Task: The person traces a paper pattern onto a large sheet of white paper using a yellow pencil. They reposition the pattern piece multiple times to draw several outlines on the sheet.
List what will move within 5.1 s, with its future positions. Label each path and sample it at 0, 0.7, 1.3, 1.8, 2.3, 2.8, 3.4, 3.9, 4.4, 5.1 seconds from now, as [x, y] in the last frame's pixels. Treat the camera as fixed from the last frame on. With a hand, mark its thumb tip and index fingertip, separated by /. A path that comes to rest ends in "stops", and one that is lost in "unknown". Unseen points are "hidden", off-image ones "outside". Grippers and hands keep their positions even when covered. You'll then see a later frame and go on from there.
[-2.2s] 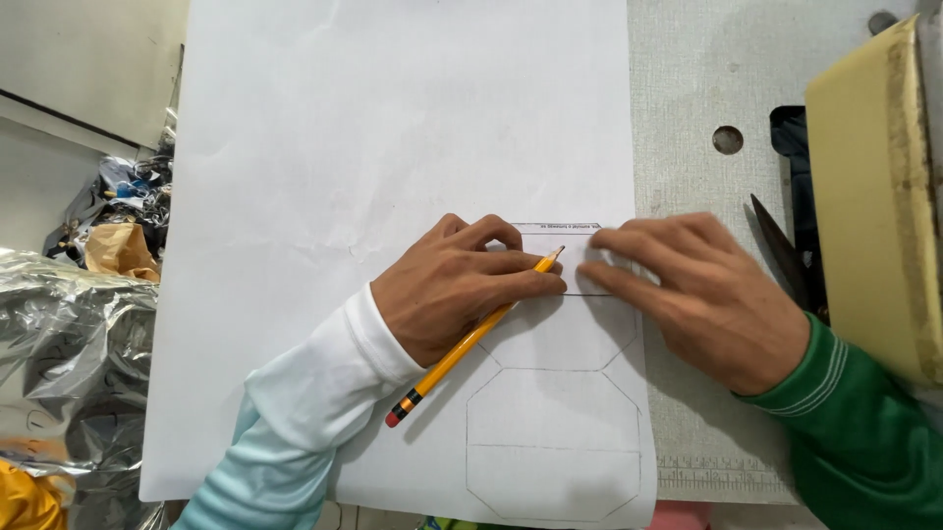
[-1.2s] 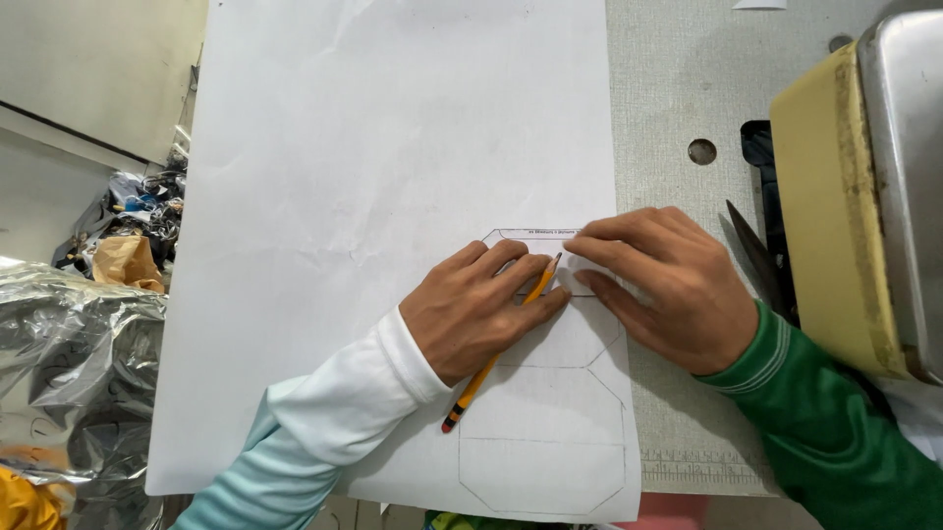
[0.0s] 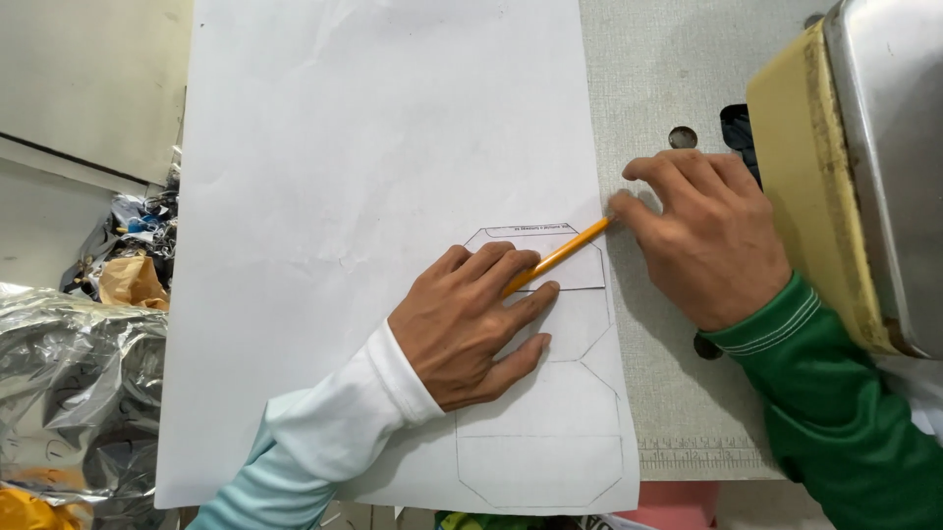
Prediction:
yellow pencil: [539, 268] [630, 242] [641, 350] [628, 331] [618, 319] [622, 330] [629, 338] [646, 259] [720, 241] [740, 254]
left hand: [547, 338]/[543, 291] [551, 336]/[542, 290] [543, 341]/[545, 293] [481, 276]/[531, 278] [507, 267]/[551, 267] [546, 298]/[570, 273] [593, 332]/[578, 265] [607, 341]/[577, 260] [613, 347]/[578, 262] [611, 336]/[578, 260]
right hand: [637, 194]/[622, 199] [700, 240]/[686, 221] [645, 280]/[590, 269] [638, 273]/[591, 271] [646, 267]/[602, 274] [634, 271]/[607, 274] [633, 279]/[596, 270] [611, 246]/[595, 207] [605, 220]/[606, 213] [620, 230]/[626, 238]

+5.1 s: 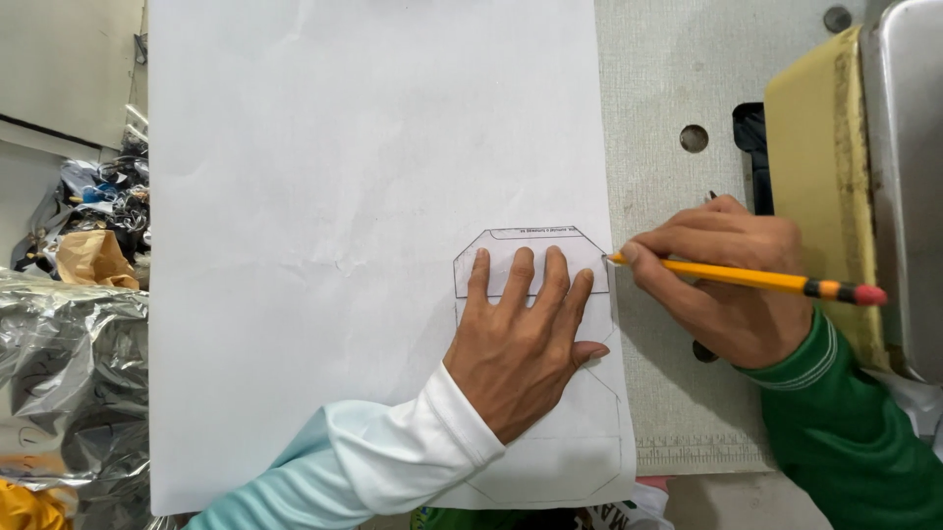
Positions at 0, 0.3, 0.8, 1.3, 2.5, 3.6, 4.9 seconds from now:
yellow pencil: [743, 277] [741, 274] [738, 285] [747, 289] [734, 313] [733, 335] [600, 182]
left hand: [610, 345]/[581, 270] [608, 347]/[584, 271] [605, 344]/[578, 270] [612, 351]/[580, 271] [613, 369]/[563, 263] [605, 377]/[562, 267] [611, 384]/[552, 297]
right hand: [625, 245]/[630, 251] [627, 235]/[631, 234] [622, 244]/[628, 254] [632, 245]/[647, 250] [620, 252]/[642, 263] [611, 298]/[635, 313] [504, 203]/[513, 209]

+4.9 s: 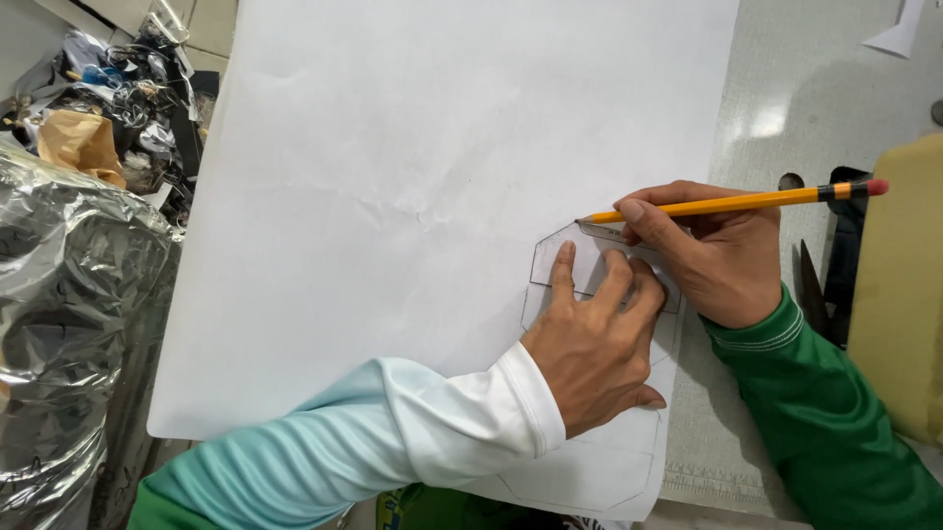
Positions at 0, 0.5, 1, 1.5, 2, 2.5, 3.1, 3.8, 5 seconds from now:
yellow pencil: [732, 203] [813, 222] [740, 192] [721, 289] [719, 280] [681, 310] [633, 314] [448, 48] [526, 209]
small paper pattern piece with angled corners: [607, 264] [613, 266] [612, 269] [606, 265] [617, 263] [633, 266] stops
left hand: [662, 402]/[628, 303] [661, 400]/[643, 287] [667, 401]/[638, 288] [668, 397]/[641, 297] [618, 299]/[638, 282] [581, 270]/[631, 231] [602, 262]/[624, 234] [628, 102]/[623, 135] [590, 223]/[597, 213]
right hand: [621, 199]/[622, 208] [682, 208]/[683, 213] [631, 193]/[631, 203] [655, 251]/[650, 234] [660, 245]/[657, 225] [619, 270]/[632, 241] [629, 268]/[649, 266] [629, 275]/[592, 268] [622, 278]/[580, 274]

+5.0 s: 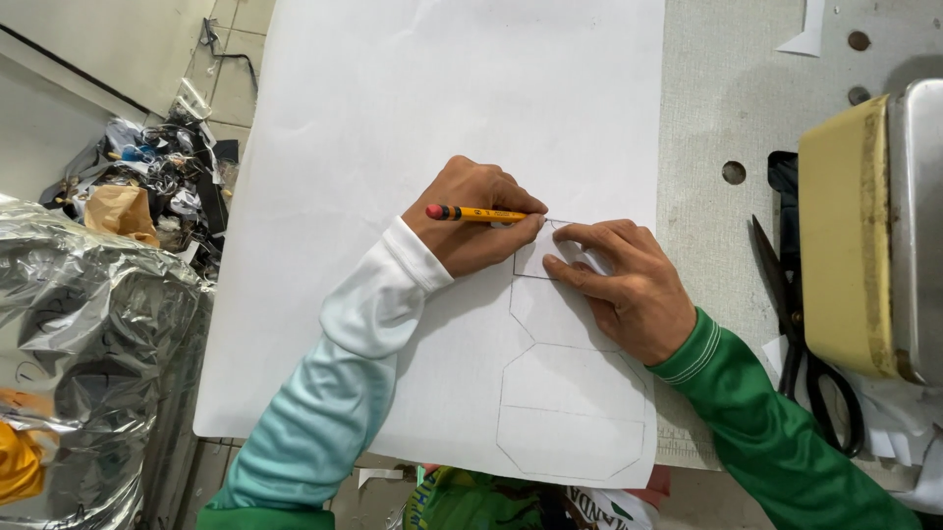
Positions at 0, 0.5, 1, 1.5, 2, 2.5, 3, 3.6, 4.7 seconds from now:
yellow pencil: [486, 215] [492, 230] [486, 227] [496, 238] [489, 244] [489, 248] [510, 272] [495, 319] [432, 217]
small paper pattern piece with angled corners: [579, 252] [578, 254] [577, 252] [578, 253] [574, 251] [574, 251] [580, 260] [579, 260] [624, 232]
left hand: [539, 220]/[546, 213] [542, 225]/[543, 225] [541, 223]/[546, 218] [547, 230]/[549, 225] [523, 238]/[523, 240] [517, 244]/[514, 244] [518, 259]/[502, 272] [519, 288]/[516, 279] [500, 185]/[487, 157]
right hand: [576, 265]/[539, 265] [577, 264]/[540, 266] [574, 263]/[540, 265] [576, 264]/[538, 264] [579, 262]/[539, 265] [580, 262]/[540, 265] [579, 270]/[542, 270] [577, 272]/[543, 268] [629, 230]/[631, 209]

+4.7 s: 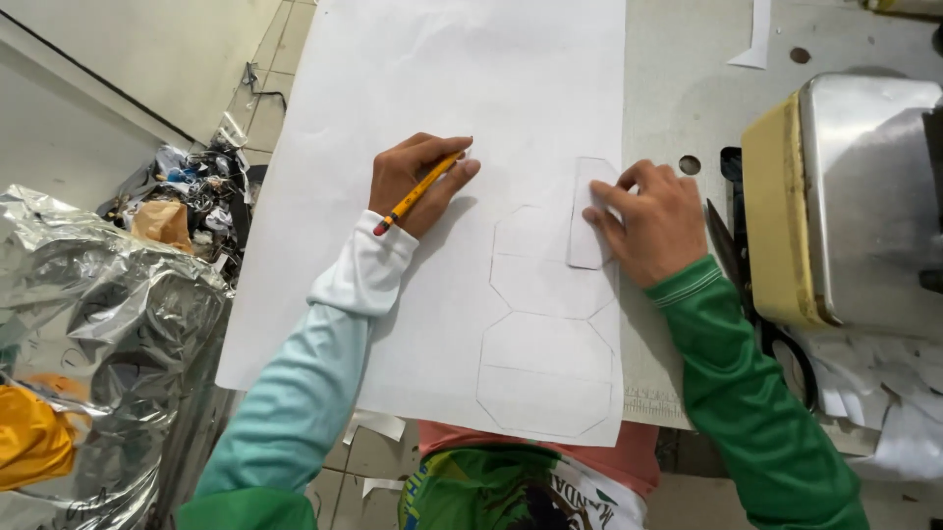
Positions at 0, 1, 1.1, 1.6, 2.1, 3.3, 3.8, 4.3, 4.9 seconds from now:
yellow pencil: [421, 190] [490, 170] [502, 178] [503, 183] [502, 188] [430, 141] [487, 166] [496, 187] [492, 188]
small paper pattern piece with angled corners: [591, 213] [579, 198] [570, 201] [566, 184] [563, 192] [574, 234] [578, 260] [564, 252] [560, 250]
left hand: [477, 163]/[468, 142] [542, 175]/[530, 111] [552, 192]/[545, 119] [529, 178]/[546, 126] [534, 197]/[550, 131] [479, 94]/[492, 90] [539, 192]/[535, 115] [519, 250]/[536, 136] [512, 255]/[532, 132]
right hand: [595, 211]/[596, 194] [594, 185]/[609, 179] [587, 193]/[590, 182] [599, 189]/[602, 161] [598, 201]/[599, 171] [588, 246]/[596, 218] [586, 256]/[603, 223] [589, 248]/[603, 228] [587, 243]/[607, 223]

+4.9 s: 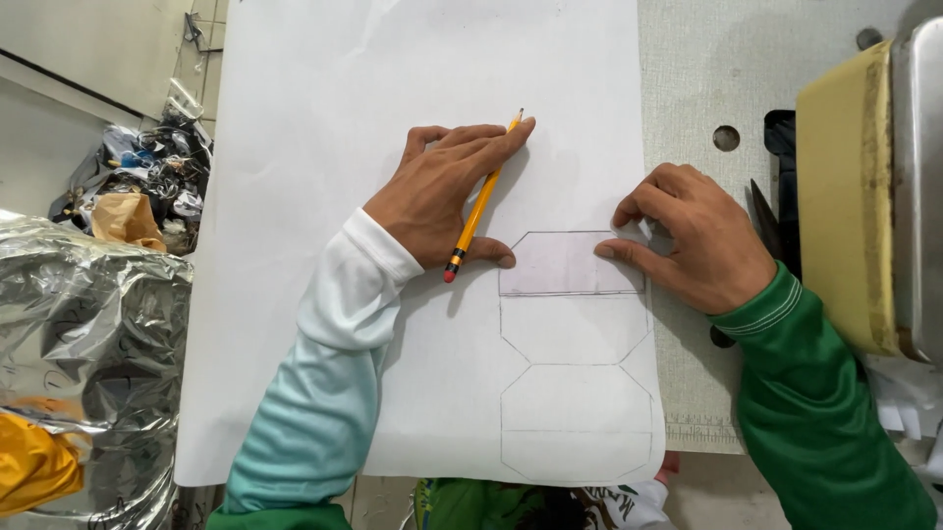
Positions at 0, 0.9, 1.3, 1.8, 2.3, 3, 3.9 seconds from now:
yellow pencil: [483, 196] [481, 198] [489, 247] [663, 235] [653, 270] stops
small paper pattern piece with angled corners: [572, 264] [562, 251] [569, 222] [568, 261] stops
left hand: [514, 272]/[529, 122] [502, 269]/[524, 122] [567, 218]/[564, 196] [531, 272]/[488, 231] [523, 275]/[485, 237] [526, 263]/[486, 233] [524, 262]/[485, 235]
right hand: [602, 249]/[626, 222] [586, 246]/[600, 231] [597, 231]/[659, 170] [640, 242]/[654, 229] [613, 262]/[638, 256] [617, 262]/[636, 244] [622, 261]/[642, 249]

